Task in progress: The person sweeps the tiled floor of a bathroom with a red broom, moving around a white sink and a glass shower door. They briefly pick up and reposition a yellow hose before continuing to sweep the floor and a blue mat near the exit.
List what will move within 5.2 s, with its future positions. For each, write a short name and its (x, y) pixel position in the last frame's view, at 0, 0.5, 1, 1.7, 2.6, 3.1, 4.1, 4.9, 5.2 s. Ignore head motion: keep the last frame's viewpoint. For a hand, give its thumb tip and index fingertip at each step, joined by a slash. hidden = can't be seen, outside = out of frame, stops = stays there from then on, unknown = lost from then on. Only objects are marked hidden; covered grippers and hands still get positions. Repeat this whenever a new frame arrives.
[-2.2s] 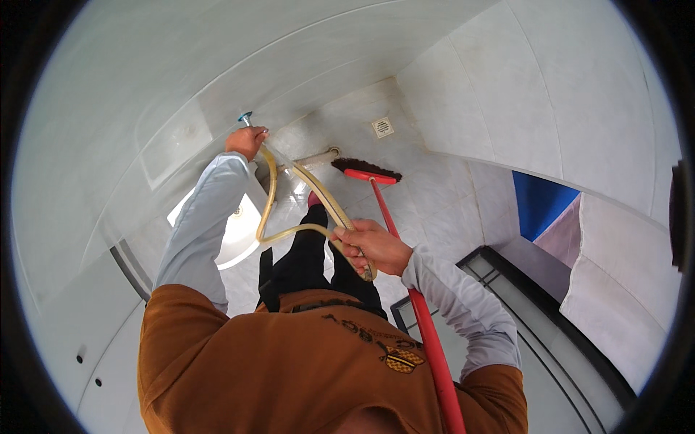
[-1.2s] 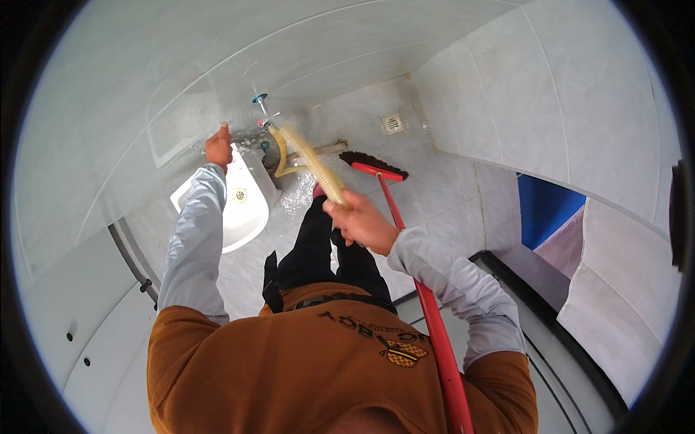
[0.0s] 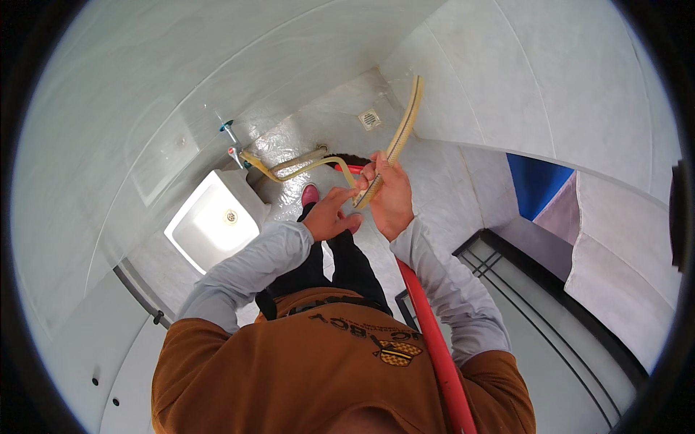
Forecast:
red broom with dark bristles: (406, 271) (406, 271) (457, 303) (523, 362) (566, 284) (569, 272) (545, 270) (561, 281) (578, 281)
yellow hose: (347, 174) (312, 121) (319, 132) stops
left hand: (354, 221)/(354, 194) (321, 102)/(313, 89) (391, 262)/(408, 247) (472, 319)/(475, 318) (502, 246)/(505, 245) (504, 228)/(508, 229) (463, 237)/(467, 233) (481, 256)/(484, 255) (497, 256)/(499, 255)
right hand: (382, 154)/(372, 158) (405, 253)/(387, 239) (423, 353)/(432, 349) (520, 413)/(521, 405) (553, 316)/(560, 311) (551, 307)/(562, 302) (544, 317)/(543, 316) (546, 334)/(546, 335) (564, 341)/(558, 345)

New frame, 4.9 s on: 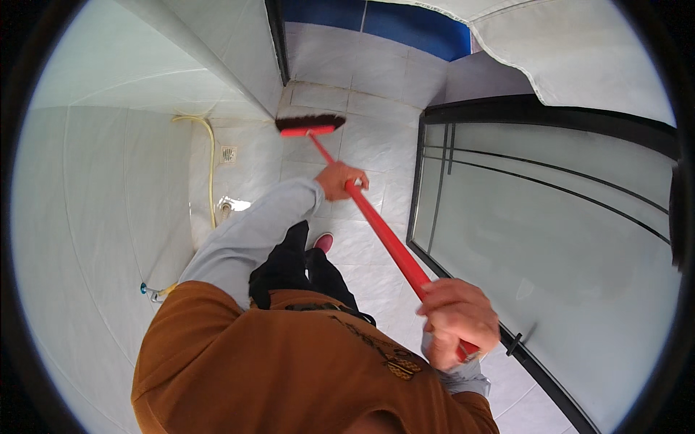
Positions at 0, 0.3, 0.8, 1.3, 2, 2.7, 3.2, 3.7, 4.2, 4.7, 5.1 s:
red broom with dark bristles: (363, 204) (381, 178) (397, 242) (338, 247) (232, 214) (220, 208) (207, 231) (213, 204) (239, 193) (243, 193) (293, 212)
left hand: (363, 188)/(366, 184) (381, 170)/(382, 167) (383, 216)/(385, 212) (321, 213)/(322, 208) (238, 183)/(239, 179) (245, 184)/(243, 180) (230, 202)/(228, 200) (241, 182)/(240, 177) (277, 172)/(274, 168) (266, 166)/(267, 162) (298, 181)/(298, 177)
right hand: (429, 326)/(438, 322) (470, 348)/(473, 347) (530, 342)/(530, 345) (429, 320)/(430, 325) (313, 290)/(301, 302) (258, 310)/(250, 322) (241, 312)/(228, 321) (255, 294)/(256, 306) (304, 287)/(315, 295) (315, 286)/(332, 293) (404, 300)/(407, 305)

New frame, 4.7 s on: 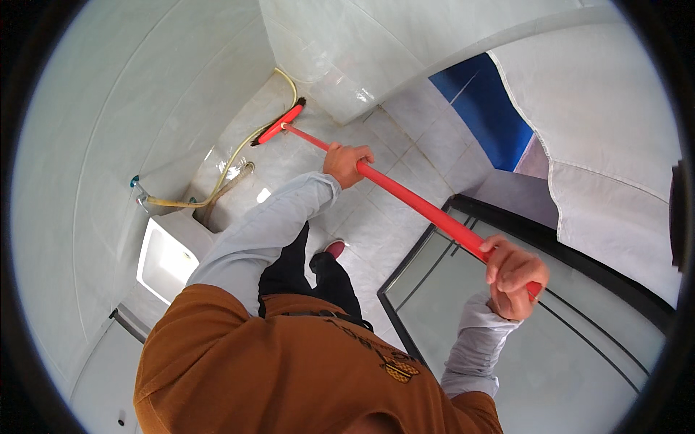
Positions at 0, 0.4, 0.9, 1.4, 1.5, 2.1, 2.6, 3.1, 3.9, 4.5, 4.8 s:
red broom with dark bristles: (376, 177) (388, 218) (313, 293) (332, 291) (317, 288) (392, 275) (333, 203) (288, 211) (316, 194) (456, 233) (505, 255)
left hand: (363, 163)/(366, 161) (372, 192)/(375, 189) (306, 260)/(303, 255) (335, 246)/(331, 241) (321, 249)/(318, 246) (384, 236)/(390, 227) (340, 197)/(341, 189) (317, 196)/(320, 187) (332, 192)/(335, 188) (452, 238)/(452, 234) (502, 251)/(504, 251)
right hand: (500, 276)/(502, 284) (479, 317)/(480, 321) (412, 326)/(406, 324) (475, 382)/(461, 378) (432, 345)/(422, 343) (503, 425)/(503, 400) outside outside outside (536, 422)/(528, 428) (592, 364)/(601, 360)

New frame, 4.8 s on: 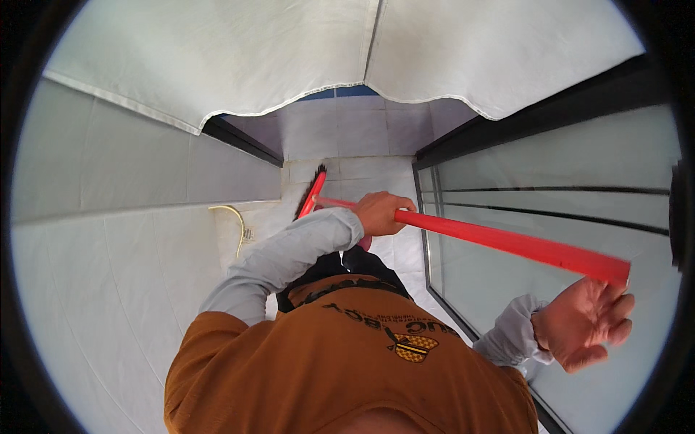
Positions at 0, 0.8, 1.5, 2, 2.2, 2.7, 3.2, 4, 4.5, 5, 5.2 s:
red broom with dark bristles: (415, 219) (336, 135) (441, 185) (434, 249) (463, 243) (435, 286) (402, 284) (401, 384) (406, 402) (396, 405) (400, 380)
left hand: (403, 221)/(410, 215) (329, 150)/(342, 139) (424, 190)/(439, 187) (408, 255)/(414, 253) (441, 243)/(447, 238) (415, 280)/(420, 283) (395, 268)/(398, 268) (395, 361)/(396, 362) (402, 382)/(407, 382) (389, 380)/(393, 378) (402, 353)/(404, 352)
right hand: (585, 372)/(623, 345) (371, 134)/(377, 145) (451, 235)/(459, 244) (505, 317)/(504, 330) (561, 327)/(545, 336) (468, 378)/(465, 379) (389, 378)/(388, 388) outside outside outside outside

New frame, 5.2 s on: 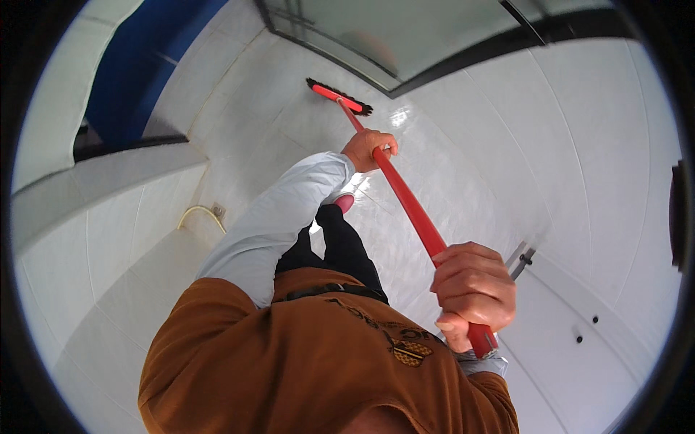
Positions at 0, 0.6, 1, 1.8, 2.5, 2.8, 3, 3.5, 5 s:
red broom with dark bristles: (387, 167) (199, 143) (194, 191) (181, 201) (199, 220) (213, 178) (223, 192) (321, 239) (502, 304)
left hand: (390, 155)/(390, 151) (251, 125)/(252, 122) (239, 175)/(239, 172) (228, 177)/(225, 174) (235, 204)/(233, 199) (271, 162)/(272, 154) (266, 177)/(267, 171) (313, 208)/(317, 206) (462, 272)/(461, 273)
right hand: (434, 328)/(462, 312) (114, 276)/(162, 266) (141, 260)/(154, 249) (139, 289)/(143, 274) (157, 231)/(187, 242) (73, 251)/(130, 250) (176, 232)/(212, 243) (389, 323)/(407, 334) (540, 356)/(532, 367)

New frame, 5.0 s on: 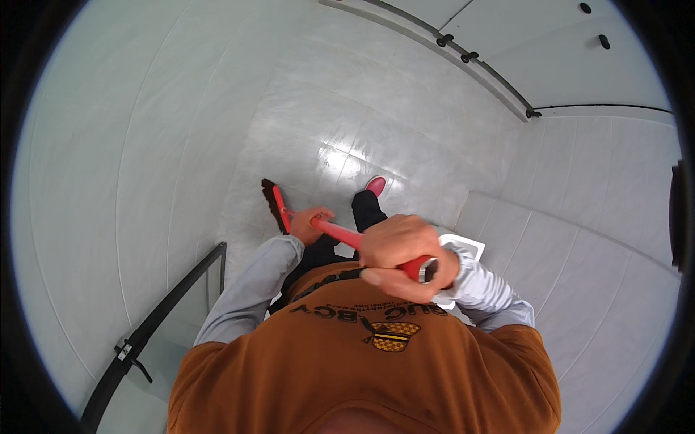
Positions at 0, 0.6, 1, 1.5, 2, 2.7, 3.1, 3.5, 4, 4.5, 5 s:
red broom with dark bristles: (328, 228) (480, 169) (454, 96) (501, 112) (476, 83) (510, 255) (520, 219) (513, 254) (505, 257) (486, 258) (442, 246)
left hand: (327, 217)/(330, 215) (459, 180)/(463, 179) (423, 107)/(428, 105) (470, 148)/(473, 148) (441, 92)/(445, 95) (463, 241)/(467, 250) (492, 209)/(498, 210) (465, 246)/(470, 249) (459, 245)/(460, 249) (439, 242)/(440, 249) (414, 227)/(415, 230)
right hand: (363, 275)/(403, 269) (567, 199)/(570, 213) (556, 149)/(562, 160) (592, 108)/(595, 130) (537, 120)/(540, 128) (569, 338)/(551, 349) (543, 240)/(540, 247) (573, 315)/(557, 326) (560, 321)/(544, 327) (545, 311)/(528, 321) (446, 305)/(436, 315)

